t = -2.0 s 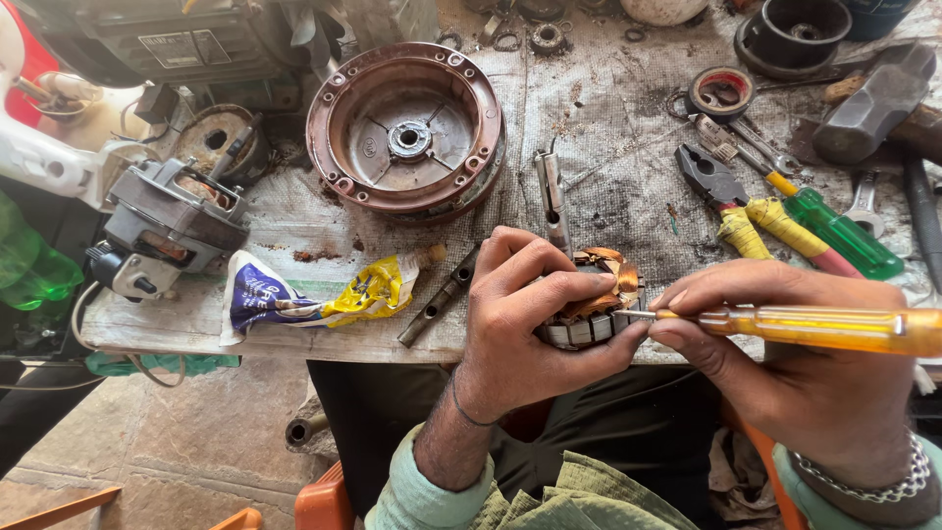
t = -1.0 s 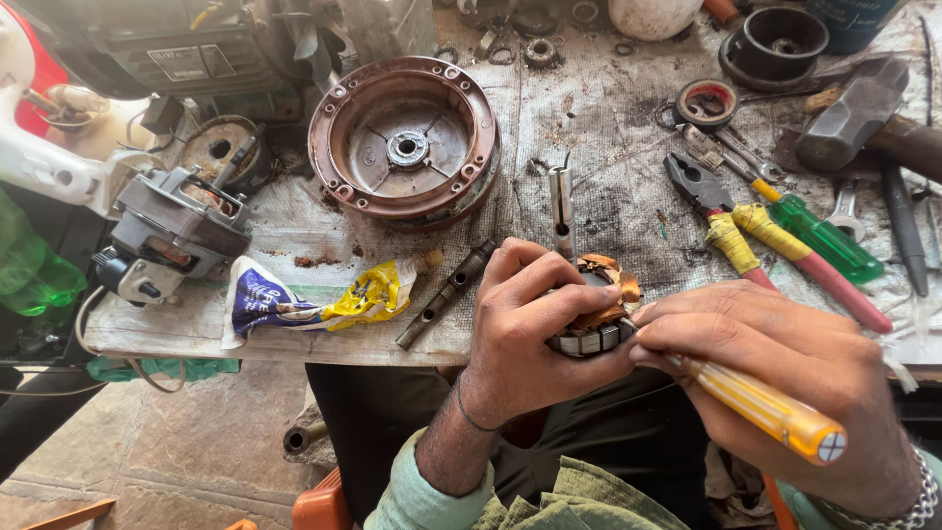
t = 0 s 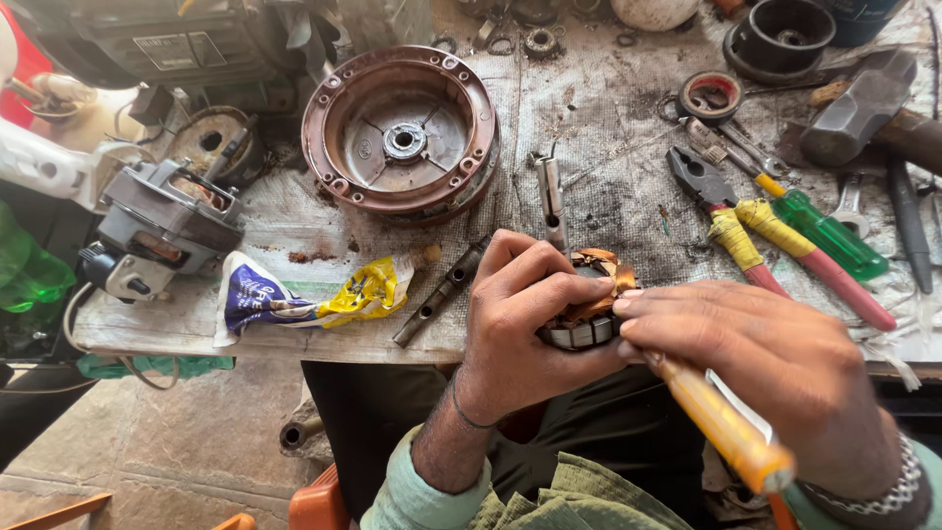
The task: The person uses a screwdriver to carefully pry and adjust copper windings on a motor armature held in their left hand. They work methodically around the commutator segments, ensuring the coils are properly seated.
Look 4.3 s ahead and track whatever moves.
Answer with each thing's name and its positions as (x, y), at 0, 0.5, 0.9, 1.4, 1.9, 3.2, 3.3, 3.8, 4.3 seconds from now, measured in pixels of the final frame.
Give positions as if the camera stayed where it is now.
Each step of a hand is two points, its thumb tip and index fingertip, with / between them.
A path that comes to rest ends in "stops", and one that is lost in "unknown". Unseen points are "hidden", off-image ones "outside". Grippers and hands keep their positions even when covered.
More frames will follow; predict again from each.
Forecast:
yellow-handled tester screwdriver: (702, 402) (696, 398) (709, 398) (704, 372) (717, 396) (796, 379) (799, 385) (771, 384) (711, 440)
left hand: (638, 343)/(606, 289) (638, 343)/(609, 287) (640, 342)/(611, 286) (635, 344)/(610, 287) (639, 341)/(604, 285) (604, 362)/(590, 284) (604, 366)/(597, 284) (609, 367)/(605, 292) (606, 358)/(597, 280)
right hand: (657, 365)/(642, 319) (648, 363)/(637, 317) (653, 363)/(644, 316) (660, 341)/(646, 303) (640, 350)/(641, 307) (682, 354)/(701, 316) (692, 361)/(715, 323) (671, 362)/(690, 332) (617, 361)/(640, 339)

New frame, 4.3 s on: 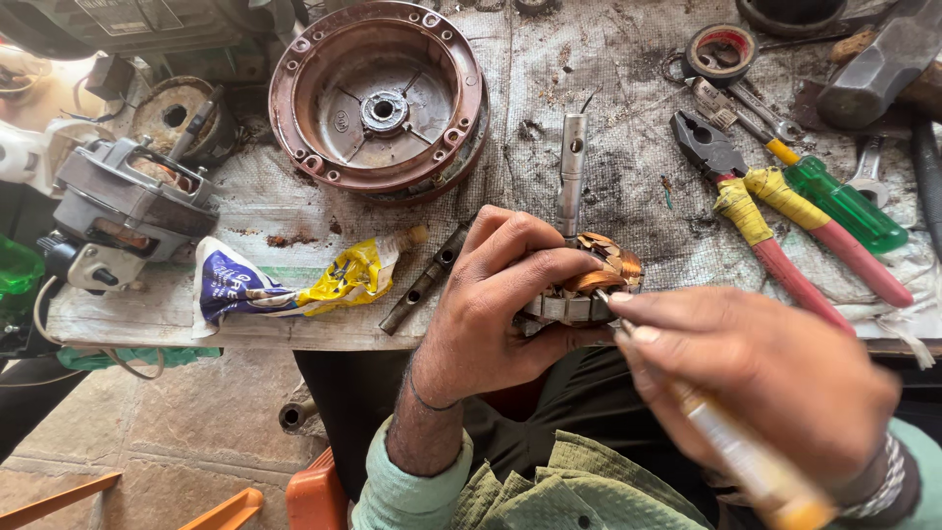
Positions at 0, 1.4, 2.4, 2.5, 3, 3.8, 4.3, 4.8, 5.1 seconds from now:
yellow-handled tester screwdriver: (712, 427) (750, 369) (758, 357) (748, 381) (789, 422) (741, 423) (738, 417) (747, 401) (692, 439)
left hand: (604, 339)/(595, 258) (606, 355)/(609, 283) (608, 341)/(606, 272) (606, 340)/(603, 272) (613, 349)/(609, 281) (608, 357)/(605, 285) (605, 346)/(603, 278) (606, 353)/(605, 281) (599, 345)/(599, 275)
right hand: (615, 343)/(639, 323) (635, 339)/(649, 312) (638, 332)/(650, 306) (648, 352)/(655, 315) (666, 369)/(675, 328) (621, 361)/(642, 328) (618, 356)/(630, 320) (602, 353)/(622, 309) (612, 368)/(630, 342)

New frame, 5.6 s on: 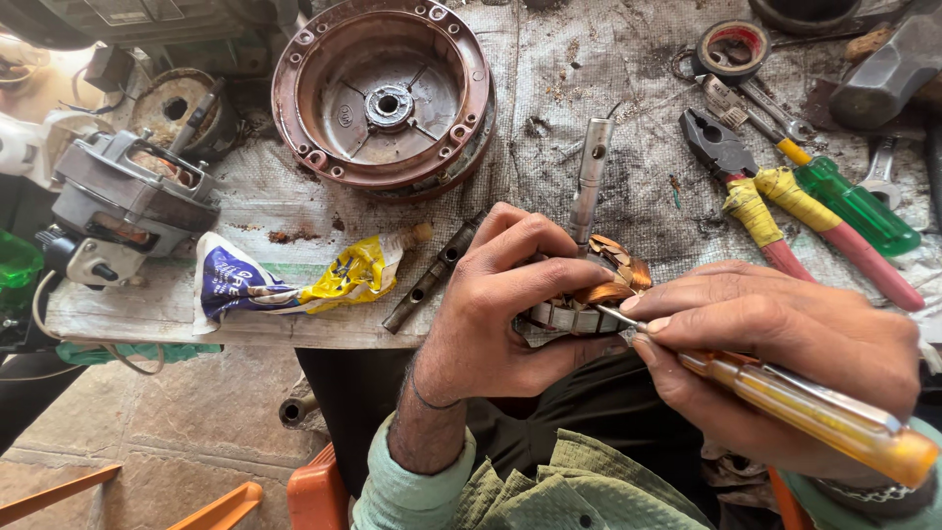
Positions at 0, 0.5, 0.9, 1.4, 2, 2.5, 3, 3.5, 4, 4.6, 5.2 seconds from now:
yellow-handled tester screwdriver: (762, 389) (713, 431) (736, 410) (772, 388) (792, 379) (764, 406) (715, 433) (788, 368) (779, 374) (779, 344) (790, 398)
left hand: (608, 346)/(607, 277) (604, 340)/(602, 270) (602, 344)/(605, 274) (607, 343)/(602, 270) (590, 345)/(585, 265) (605, 348)/(595, 278) (599, 337)/(592, 264) (594, 334)/(592, 262) (597, 338)/(593, 264) (604, 341)/(600, 267) (607, 345)/(598, 274)
right hand: (643, 352)/(660, 316) (618, 355)/(632, 335) (611, 341)/(632, 311) (640, 340)/(674, 312) (668, 334)/(698, 310) (655, 359)/(680, 331) (626, 359)/(644, 318) (669, 333)/(697, 300) (634, 330)/(655, 301) (653, 330)/(682, 298) (651, 352)/(680, 309)

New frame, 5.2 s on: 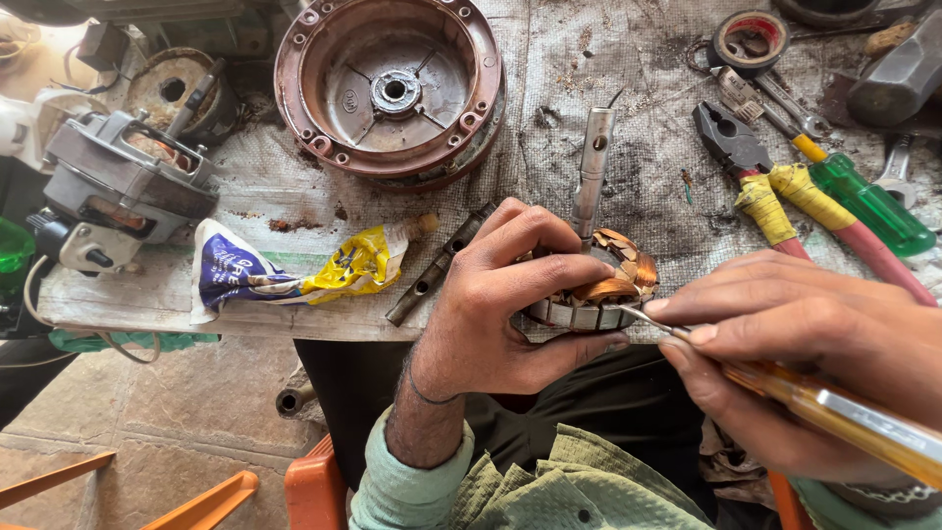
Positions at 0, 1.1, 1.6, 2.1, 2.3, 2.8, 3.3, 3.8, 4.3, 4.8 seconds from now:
copper-wound motor armature with shaft: (592, 283) (594, 283) (596, 281) (597, 280) (579, 267) (572, 270) (612, 265) stops
yellow-handled tester screwdriver: (802, 399) (731, 415) (766, 363) (836, 425) (828, 372) (796, 366) (835, 350) (805, 356) (758, 407) (799, 391)
left hand: (613, 342)/(607, 270) (607, 343)/(608, 273) (615, 340)/(616, 270) (592, 342)/(620, 262) (572, 323)/(592, 250) (602, 323)/(593, 248) (625, 332)/(617, 256) (607, 334)/(607, 266) (611, 328)/(604, 254) (605, 327)/(605, 257)
right hand: (659, 350)/(692, 307) (617, 335)/(640, 311) (627, 314)/(651, 291) (681, 352)/(730, 322) (700, 318)/(743, 299) (689, 324)/(714, 287) (720, 322)/(767, 287) (687, 340)/(714, 305) (626, 327)/(644, 304) (671, 338)/(704, 313)

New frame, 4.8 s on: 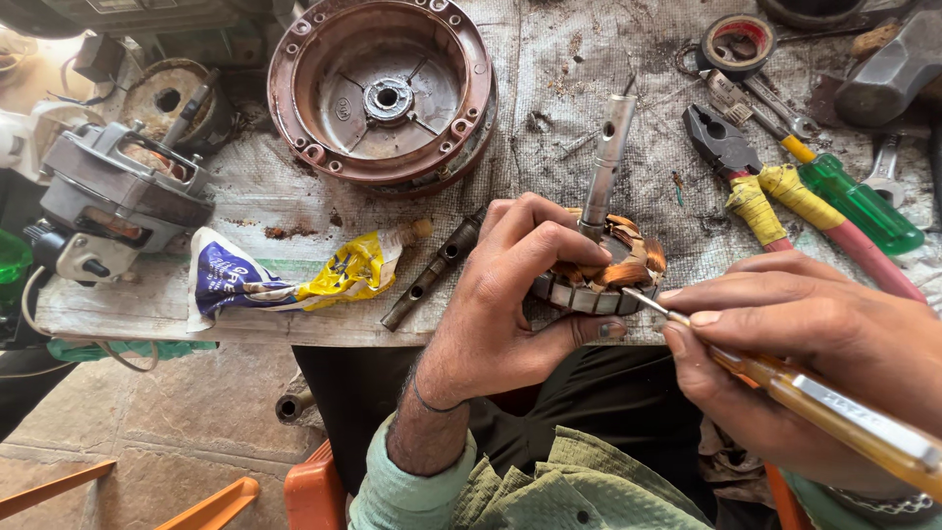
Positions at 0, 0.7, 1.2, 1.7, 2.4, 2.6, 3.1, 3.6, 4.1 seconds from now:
yellow-handled tester screwdriver: (792, 390) (714, 427) (793, 384) (768, 371) (767, 368) (768, 351) (743, 376) (789, 356) (755, 393)
right hand: (665, 338)/(697, 313) (615, 343)/(645, 321) (671, 339)/(714, 303) (647, 333)/(682, 300) (668, 348)/(680, 318) (655, 339)/(673, 312) (640, 336)/(660, 308) (673, 329)/(712, 297) (598, 311)/(616, 284)

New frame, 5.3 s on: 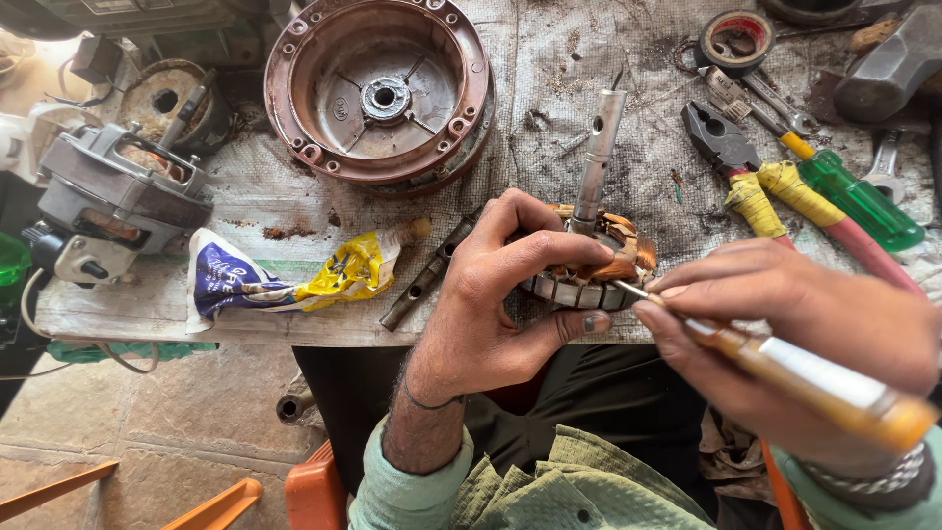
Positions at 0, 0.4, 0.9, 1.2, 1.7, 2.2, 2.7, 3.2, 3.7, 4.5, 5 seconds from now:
yellow-handled tester screwdriver: (765, 358) (750, 349) (729, 370) (724, 376) (735, 396) (764, 382) (755, 368) (713, 402) (770, 381) (731, 381) (733, 357)
left hand: (603, 329)/(601, 260) (597, 324)/(599, 253) (622, 321)/(618, 264) (626, 314)/(615, 256) (632, 313)/(618, 260) (634, 309)/(616, 239) (627, 309)/(610, 242) (629, 310)/(605, 251) (634, 304)/(603, 251) (619, 310)/(608, 258) (623, 315)/(614, 263)
right hand: (610, 318)/(619, 300) (633, 310)/(662, 285) (626, 318)/(651, 291) (636, 330)/(644, 292) (656, 348)/(662, 306) (661, 339)/(696, 301) (648, 329)/(697, 291) (617, 329)/(675, 310) (661, 330)/(725, 294) (635, 339)/(656, 307) (631, 312)/(653, 291)

